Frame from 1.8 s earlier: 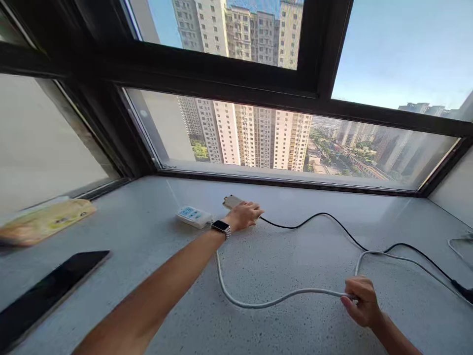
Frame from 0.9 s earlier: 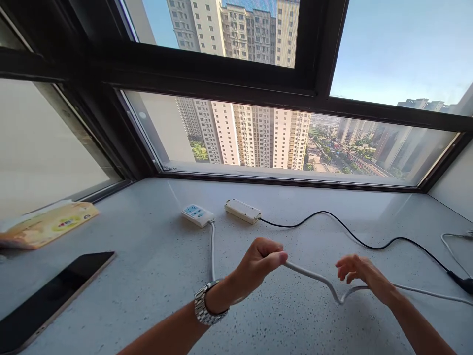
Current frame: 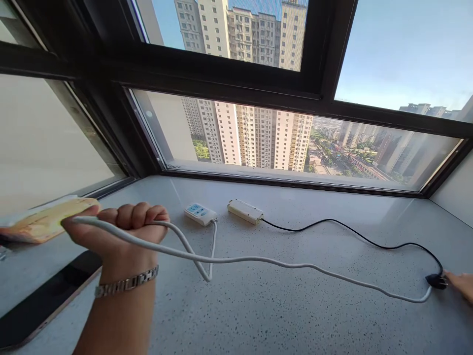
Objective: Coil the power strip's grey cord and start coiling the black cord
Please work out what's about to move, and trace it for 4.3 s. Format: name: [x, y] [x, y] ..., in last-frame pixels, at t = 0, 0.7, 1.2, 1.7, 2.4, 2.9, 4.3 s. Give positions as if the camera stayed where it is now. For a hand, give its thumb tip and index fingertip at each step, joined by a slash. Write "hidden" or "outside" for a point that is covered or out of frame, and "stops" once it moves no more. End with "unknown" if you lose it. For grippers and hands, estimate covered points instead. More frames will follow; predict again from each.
white power strip with grey cord: [201, 214] [204, 215] [239, 258] [199, 214] [198, 215] [197, 216] [205, 218]
left hand: [95, 207]/[107, 231] [157, 197]/[154, 220] [205, 183]/[201, 211] [285, 249]/[263, 259] [327, 260]/[317, 281] [272, 178]/[275, 181] [252, 188]/[251, 216]

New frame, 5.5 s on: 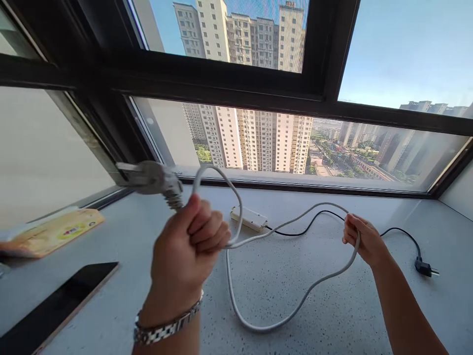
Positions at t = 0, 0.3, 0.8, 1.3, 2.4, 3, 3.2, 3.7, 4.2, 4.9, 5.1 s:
white power strip with grey cord: [233, 244] [213, 229] [214, 230] [272, 260] [284, 256] [339, 244] [338, 238] [305, 257] [302, 257] [345, 278] [409, 314]
left hand: [199, 195]/[181, 238] [295, 212]/[296, 240] [159, 186]/[150, 211] [162, 204]/[156, 240] [190, 198]/[172, 210] [295, 220]/[286, 244] [297, 218]/[297, 244] [283, 259]/[274, 270] [235, 275]/[232, 248] [302, 301]/[311, 270] [340, 333]/[349, 298]
right hand: [348, 215]/[348, 229] [303, 258]/[316, 269] [288, 291]/[293, 295] [351, 215]/[360, 232] [301, 268]/[310, 277] [350, 218]/[344, 230] [300, 263]/[298, 267] [267, 298]/[280, 310] [261, 310]/[270, 300] [285, 296]/[290, 253] [323, 317]/[316, 264]

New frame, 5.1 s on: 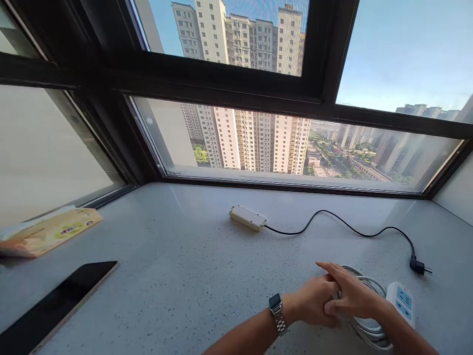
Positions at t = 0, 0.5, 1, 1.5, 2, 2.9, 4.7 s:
white power strip with grey cord: [400, 304] [447, 341] [445, 282] [437, 285] stops
cream power strip with black cord: [248, 218] [248, 218] [246, 217] [247, 218] [246, 219] [238, 216] [250, 218]
left hand: [337, 329]/[346, 296] [294, 233]/[296, 235] [285, 232]/[285, 234] [285, 230]/[286, 232] [290, 232]/[292, 233] [260, 200]/[260, 227] [206, 180]/[206, 213]
right hand: [320, 313]/[313, 263] [347, 332]/[343, 308] [410, 295]/[410, 285] unknown

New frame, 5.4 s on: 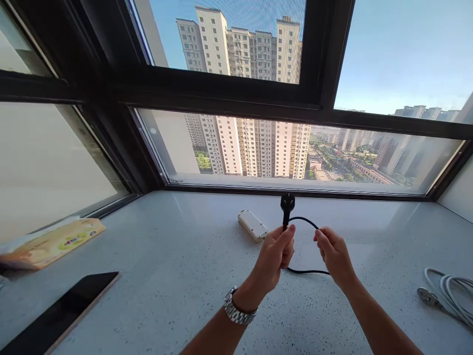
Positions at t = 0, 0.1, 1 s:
cream power strip with black cord: [253, 226] [253, 225] [273, 232]
left hand: [298, 224]/[283, 245] [301, 226]/[288, 247] [118, 206]/[91, 258]
right hand: [315, 229]/[316, 244] [300, 250]/[303, 262] [309, 273]/[318, 280]

